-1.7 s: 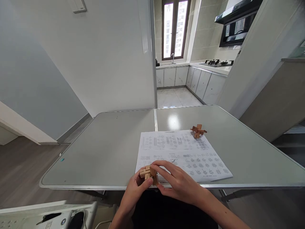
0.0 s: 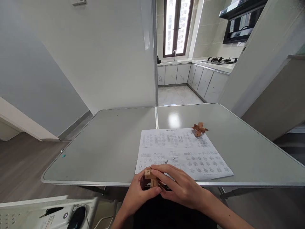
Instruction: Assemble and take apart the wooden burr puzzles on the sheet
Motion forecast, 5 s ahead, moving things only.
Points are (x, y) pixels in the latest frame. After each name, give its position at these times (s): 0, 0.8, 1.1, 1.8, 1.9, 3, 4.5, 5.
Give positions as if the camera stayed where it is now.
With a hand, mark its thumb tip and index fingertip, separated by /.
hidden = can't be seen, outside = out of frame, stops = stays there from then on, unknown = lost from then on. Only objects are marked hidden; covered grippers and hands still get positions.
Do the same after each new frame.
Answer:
light wooden burr puzzle: (152, 179) (159, 182) (164, 184) (204, 141) stops
left hand: (162, 188)/(161, 175) (170, 199)/(164, 170) (174, 207)/(168, 169) (141, 159)/(140, 152) (141, 159)/(140, 152) (140, 160)/(141, 155) stops
right hand: (162, 183)/(151, 171) (166, 178)/(169, 187) (171, 178)/(174, 192) (209, 140)/(210, 151) (209, 140)/(210, 150) (208, 141)/(210, 152) (191, 153)/(193, 164) (190, 153)/(193, 164)

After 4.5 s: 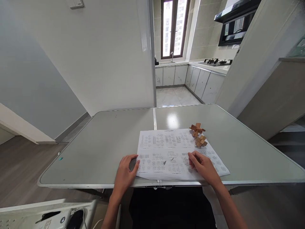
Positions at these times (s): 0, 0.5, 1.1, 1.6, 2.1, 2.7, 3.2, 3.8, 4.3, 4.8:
dark wooden burr puzzle: (197, 130) (197, 130) (197, 130) (197, 130) (197, 130) (197, 130) (197, 130) (196, 130) (196, 127) (172, 158)
left hand: (138, 161)/(139, 157) (138, 161)/(139, 157) (138, 161)/(139, 157) (138, 161)/(139, 157) (139, 161)/(139, 157) (139, 162)/(139, 157) (139, 162)/(139, 157) (139, 162)/(139, 158) (138, 162)/(139, 158) (153, 170)/(150, 154)
right hand: (188, 153)/(191, 164) (188, 153)/(190, 164) (188, 154)/(191, 164) (188, 153)/(191, 164) (188, 153)/(191, 164) (188, 153)/(191, 164) (187, 146)/(190, 155) (199, 129)/(199, 129) (200, 124)/(200, 126) (182, 156)/(179, 156)

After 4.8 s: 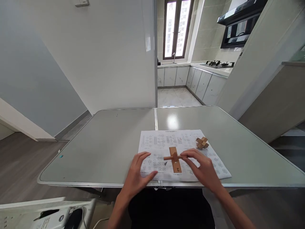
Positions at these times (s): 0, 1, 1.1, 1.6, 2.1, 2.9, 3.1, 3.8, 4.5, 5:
dark wooden burr puzzle: (174, 159) (164, 170) (164, 170) (165, 172) (168, 177) (171, 181) (173, 182) (172, 175) (171, 170) (170, 170)
left hand: (154, 170)/(151, 154) (169, 189)/(162, 159) (169, 189)/(162, 158) (169, 191)/(162, 159) (171, 196)/(168, 163) (174, 196)/(173, 162) (174, 195)/(176, 164) (181, 205)/(166, 152) (174, 186)/(164, 150) (157, 156)/(147, 140)
right hand: (184, 157)/(181, 157) (172, 170)/(167, 169) (171, 170)/(167, 170) (173, 172)/(168, 172) (176, 177)/(170, 175) (187, 172)/(180, 176) (180, 176)/(183, 190) (178, 172)/(178, 184) (177, 169)/(178, 181) (175, 169)/(176, 180)

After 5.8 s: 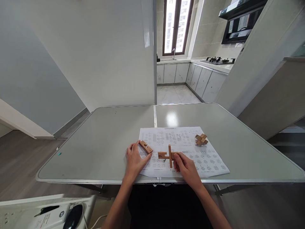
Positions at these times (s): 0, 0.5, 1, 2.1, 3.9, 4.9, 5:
dark wooden piece with straight slot: hidden hidden hidden (141, 152) (141, 146) stops
dark wooden piece with side notch: hidden hidden hidden (161, 143) (149, 139) stops
left hand: (150, 153)/(141, 141) (160, 161)/(159, 144) (173, 171)/(172, 146) (146, 158)/(140, 145) (147, 150)/(140, 138) (145, 151)/(139, 139) (145, 151)/(139, 139)
right hand: (175, 154)/(174, 163) (176, 154)/(173, 162) (176, 155)/(176, 165) (166, 142)/(167, 146) (155, 147)/(157, 144) (203, 139)/(205, 144) (203, 139)/(204, 144)

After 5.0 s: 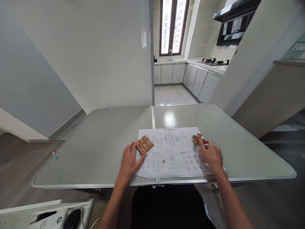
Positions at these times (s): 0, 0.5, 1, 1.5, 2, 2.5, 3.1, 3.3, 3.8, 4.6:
light wooden burr puzzle: (198, 139) (178, 150) (165, 162) (162, 165) (162, 166) (164, 162) (163, 162) (165, 164) stops
left hand: (144, 153)/(138, 142) (145, 152)/(141, 142) (167, 171)/(165, 152) (164, 172)/(163, 156) (166, 179)/(162, 159) (168, 169)/(166, 156) (163, 165)/(162, 153) (164, 166)/(163, 155) (164, 167)/(162, 156) (165, 167)/(163, 157)
right hand: (200, 140)/(201, 145) (183, 151)/(184, 156) (170, 164)/(171, 170) (168, 164)/(168, 169) (168, 165)/(165, 164) (170, 161)/(168, 160) (164, 171)/(160, 154) (165, 172)/(161, 157) stops

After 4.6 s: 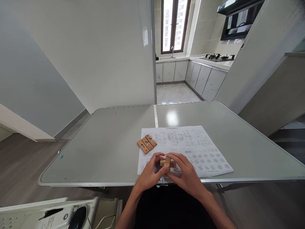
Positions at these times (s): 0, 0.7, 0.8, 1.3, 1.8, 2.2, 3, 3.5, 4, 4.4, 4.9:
light wooden burr puzzle: (167, 163) (165, 164) (165, 163) (166, 163) (168, 166) (167, 166) (165, 161) stops
light notched wooden piece: hidden hidden hidden hidden hidden hidden hidden hidden (171, 163) (171, 143) (160, 141)
left hand: (168, 166)/(166, 156) (162, 160)/(165, 154) (163, 160)/(165, 155) (164, 161)/(166, 154) (166, 164)/(167, 155) (164, 162)/(167, 156) (164, 162)/(165, 153) (164, 162)/(165, 153) (161, 159)/(162, 151) (163, 161)/(161, 150) (166, 164)/(161, 149)
right hand: (168, 170)/(165, 155) (173, 169)/(169, 161) (174, 168)/(169, 162) (168, 173)/(168, 153) (168, 172)/(166, 156) (166, 172)/(165, 157) (164, 167)/(164, 153) (165, 167)/(165, 153) (169, 168)/(171, 153) (169, 149)/(171, 140) (159, 148)/(158, 137)

